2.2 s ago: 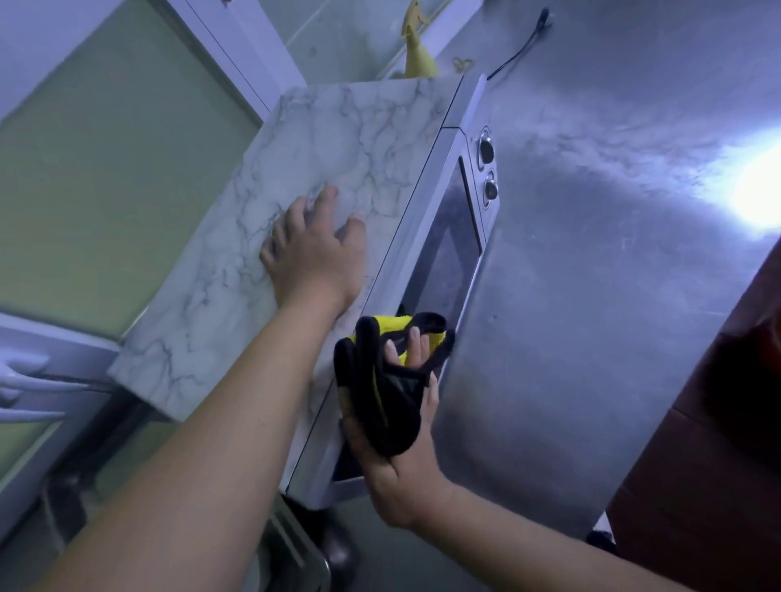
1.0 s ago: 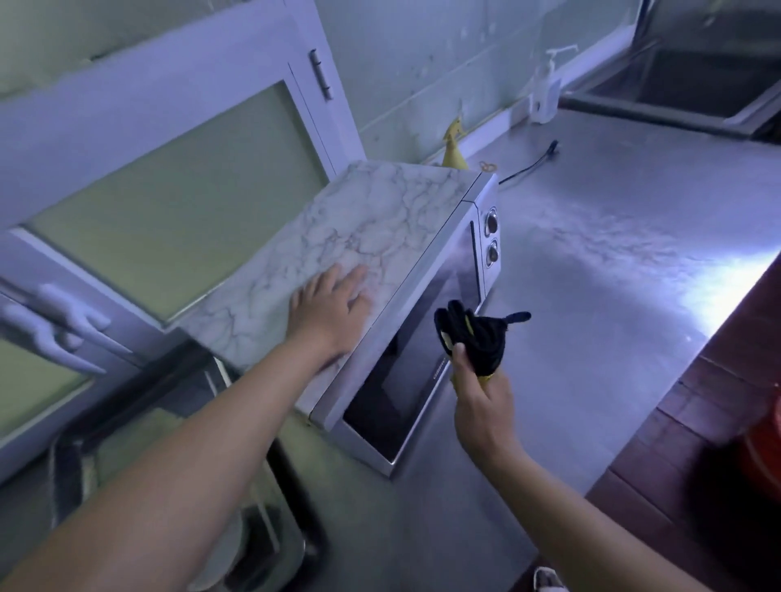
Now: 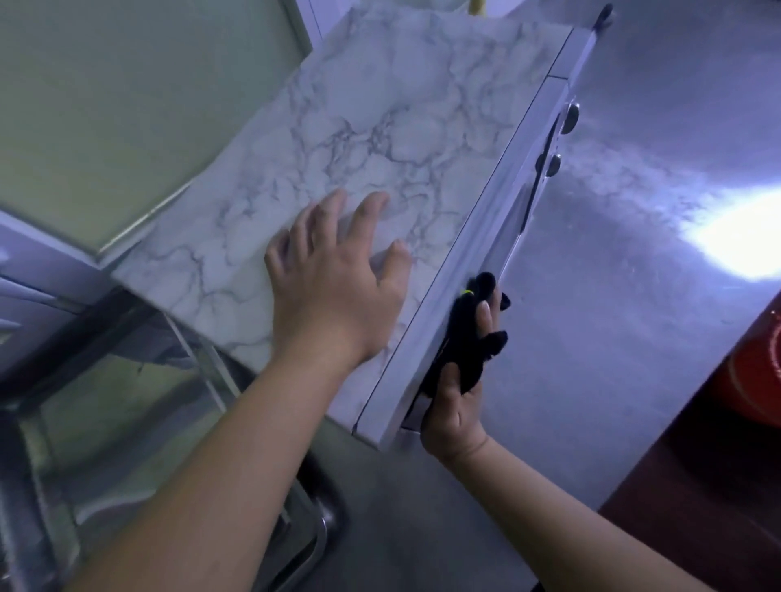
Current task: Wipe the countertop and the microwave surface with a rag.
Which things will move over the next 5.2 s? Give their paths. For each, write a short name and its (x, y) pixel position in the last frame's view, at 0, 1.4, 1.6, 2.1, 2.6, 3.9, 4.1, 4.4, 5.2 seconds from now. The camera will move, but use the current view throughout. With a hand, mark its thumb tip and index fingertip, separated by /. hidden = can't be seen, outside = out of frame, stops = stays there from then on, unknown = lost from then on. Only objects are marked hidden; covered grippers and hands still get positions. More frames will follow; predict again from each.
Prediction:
yellow and black rag: (466, 336) (426, 385) (447, 379) (458, 411) (442, 402) (511, 269) (493, 315) (456, 405) (580, 408)
left hand: (395, 244)/(379, 195) (390, 237)/(378, 197) (389, 237)/(379, 203) (400, 203)/(390, 169) (401, 204)/(391, 164) (403, 209)/(390, 166) (404, 209)/(391, 167) (403, 208)/(390, 167) (389, 205)/(372, 173)
right hand: (448, 348)/(474, 294) (407, 401)/(445, 322) (432, 383)/(455, 350) (459, 398)/(459, 355) (417, 400)/(434, 374) (498, 251)/(491, 263) (473, 306)/(461, 306) (423, 432)/(430, 463) (590, 401)/(572, 363)

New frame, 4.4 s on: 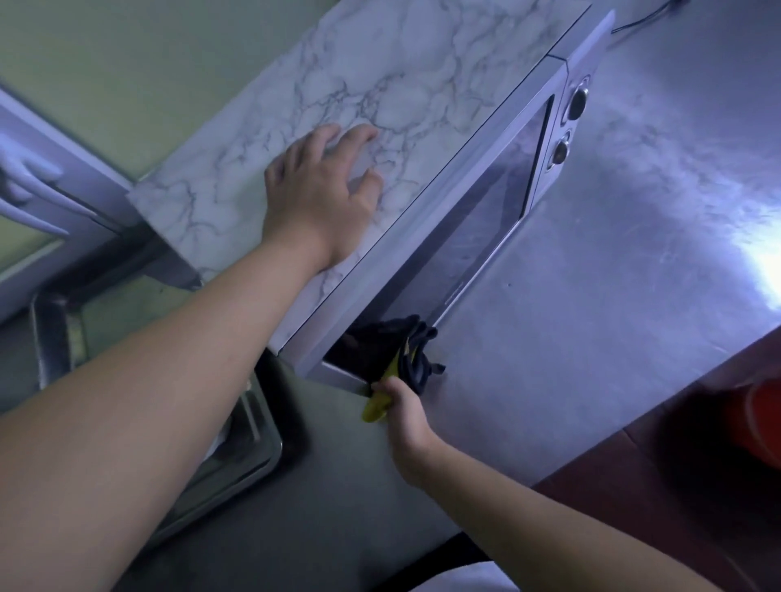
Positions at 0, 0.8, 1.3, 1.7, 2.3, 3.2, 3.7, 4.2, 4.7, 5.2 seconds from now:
yellow and black rag: (406, 365) (514, 387) (390, 378) (374, 465) (561, 351) (726, 254) (711, 126) (573, 110) (565, 182) (558, 128)
left hand: (370, 171)/(372, 131) (359, 167)/(353, 135) (362, 166)/(356, 141) (361, 168)/(355, 145) (363, 182)/(382, 162) (730, 267)/(709, 180) (601, 81)/(615, 45) (483, 74)/(470, 40) (496, 64)/(477, 38) (496, 65)/(475, 37)
right hand: (371, 381)/(371, 409) (525, 383)/(516, 345) (372, 399)/(374, 365) (406, 456)/(398, 431) (582, 330)/(570, 301) (765, 254)/(713, 175) (710, 98)/(737, 43) (544, 147)/(572, 64) (551, 207)/(573, 155) (535, 172)/(556, 92)

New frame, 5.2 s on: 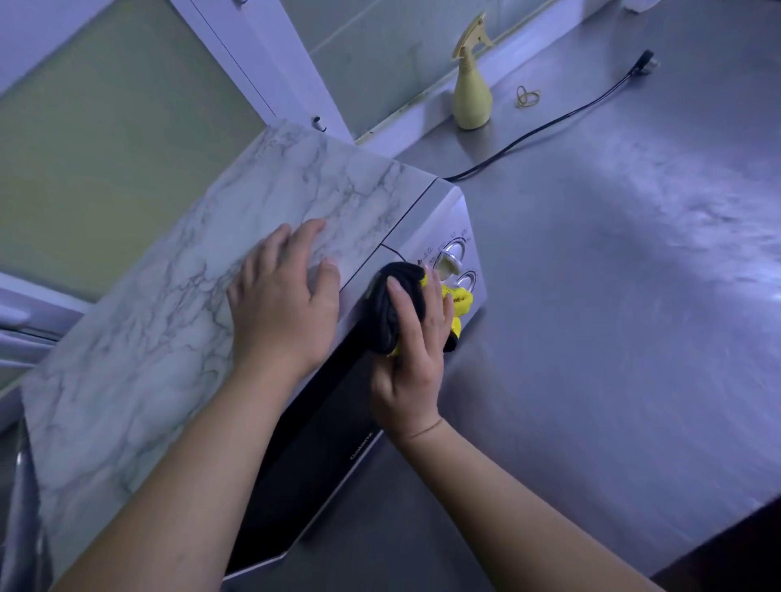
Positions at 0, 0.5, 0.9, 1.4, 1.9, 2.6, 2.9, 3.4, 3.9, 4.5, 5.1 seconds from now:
yellow and black rag: (412, 309) (482, 375) (464, 328) (443, 322) (444, 271) (487, 268) (468, 232) (521, 336) (371, 118) (464, 198) (476, 256)
microwave with marble-patterned top: (256, 348) (256, 348) (256, 348) (256, 348) (256, 348) (256, 348) (256, 348) (256, 348) (256, 348) (277, 337) (264, 325)
left hand: (325, 260)/(318, 221) (326, 259)/(319, 222) (324, 258)/(318, 220) (323, 259)/(317, 222) (321, 259)/(316, 222) (324, 260)/(319, 224) (324, 260)/(317, 224) (322, 258)/(314, 225) (297, 338)/(295, 316) (96, 510)/(70, 490) (59, 470)/(59, 435)
right hand: (400, 349)/(396, 280) (485, 357)/(486, 340) (471, 304)/(469, 295) (434, 348)/(438, 304) (438, 290)/(415, 261) (485, 294)/(476, 250) (478, 271)/(465, 218) (510, 316)/(497, 290) (392, 171)/(295, 117) (413, 150)/(415, 147) (367, 174)/(435, 159)

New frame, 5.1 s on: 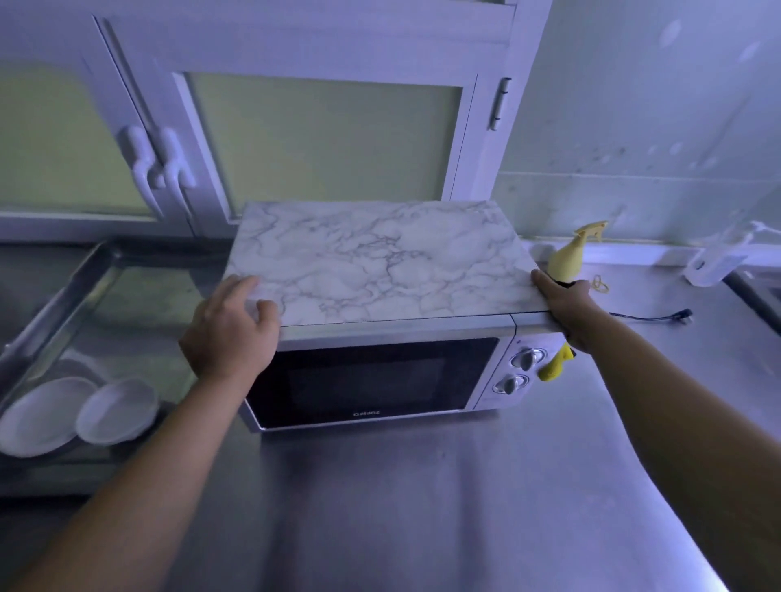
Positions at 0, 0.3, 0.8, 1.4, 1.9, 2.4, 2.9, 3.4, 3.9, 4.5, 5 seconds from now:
yellow and black rag: (558, 354) (536, 386) (546, 379) (584, 452) (566, 516) (563, 458) (553, 404) (525, 376) (536, 418) (512, 447) (518, 425)
microwave with marble-patterned top: (384, 305) (385, 294) (384, 305) (360, 285) stops
left hand: (259, 303)/(255, 281) (256, 261)/(261, 242) (252, 286)/(256, 265) (468, 502)/(473, 435) (550, 485)/(551, 473) (551, 447)/(553, 452) (503, 365)/(491, 307) (503, 370)/(502, 312) (500, 373)/(501, 311) (497, 375)/(502, 310) (488, 396)/(492, 330)
right hand: (531, 266)/(562, 283) (533, 293)/(557, 319) (544, 293)/(561, 309) (631, 454)/(622, 442) (606, 498)/(606, 487) (550, 464)/(556, 432) (546, 402)/(547, 391) (530, 382)/(525, 373) (546, 400)/(542, 390) (527, 434)/(527, 428) (524, 411)/(521, 405)

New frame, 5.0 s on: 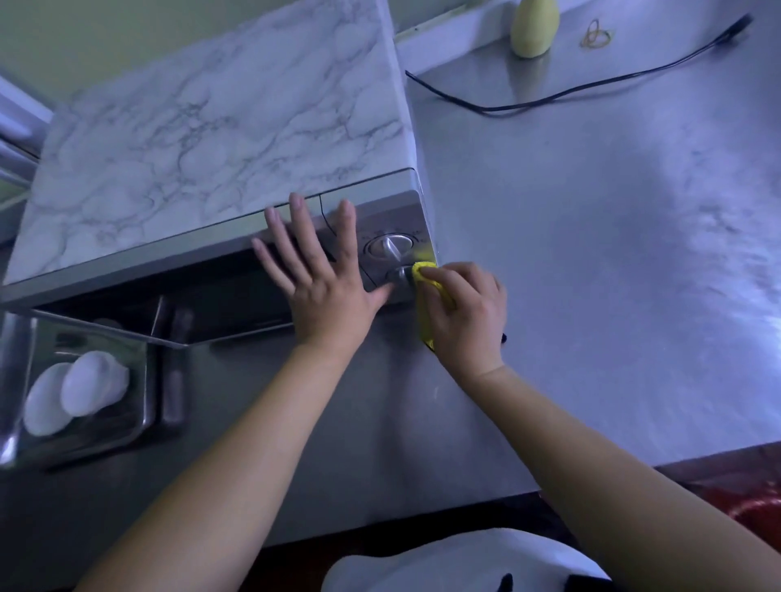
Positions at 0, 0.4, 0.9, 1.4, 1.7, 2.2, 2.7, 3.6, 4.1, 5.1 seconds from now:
yellow and black rag: (426, 299) (420, 302) (439, 333) (419, 276) (421, 301) (420, 277) (426, 296) (415, 326) (417, 279) (415, 280)
right hand: (431, 281)/(426, 275) (432, 290)/(422, 287) (452, 325)/(439, 314) (425, 286)/(416, 277) (425, 309)/(413, 303) (426, 290)/(417, 278) (426, 307)/(415, 300) (423, 301)/(411, 280) (418, 282)/(414, 278) (423, 285)/(414, 281)

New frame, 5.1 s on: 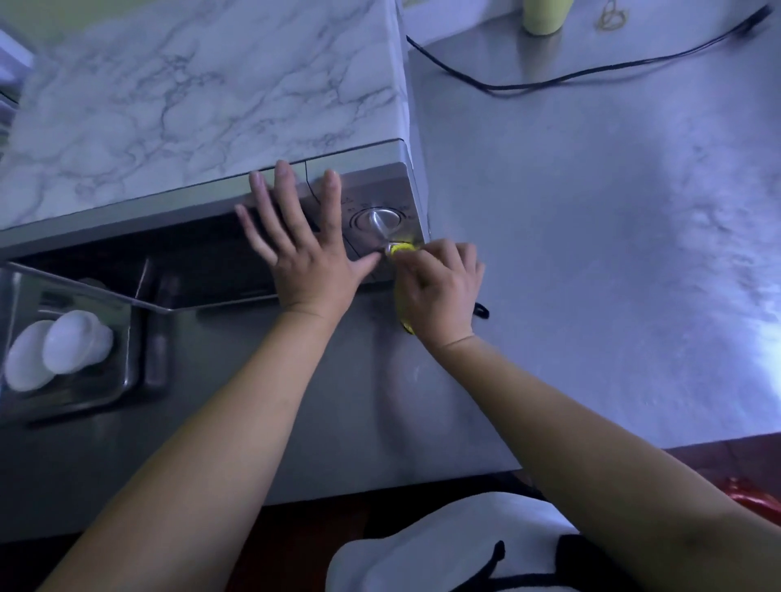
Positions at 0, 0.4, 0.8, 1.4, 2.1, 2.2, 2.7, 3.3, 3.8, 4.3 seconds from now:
yellow and black rag: (403, 259) (432, 314) (418, 348) (361, 251) (378, 313) (370, 309) (449, 311) (360, 290) (446, 296) (400, 337)
left hand: (383, 240)/(316, 170) (374, 252)/(317, 174) (446, 349)/(411, 321) (357, 256)/(349, 235) (375, 304)/(375, 295) (366, 297)/(360, 287) (428, 312)/(449, 291) (394, 302)/(351, 272) (451, 299)/(457, 300) (389, 325)/(390, 304)
right hand: (410, 264)/(401, 260) (459, 297)/(467, 278) (416, 321)/(426, 319) (347, 125)/(372, 78) (339, 89)/(362, 67) (340, 84)/(366, 65) (338, 83)/(367, 63) (338, 83)/(366, 66) (340, 82)/(369, 64) (361, 163)/(399, 94)

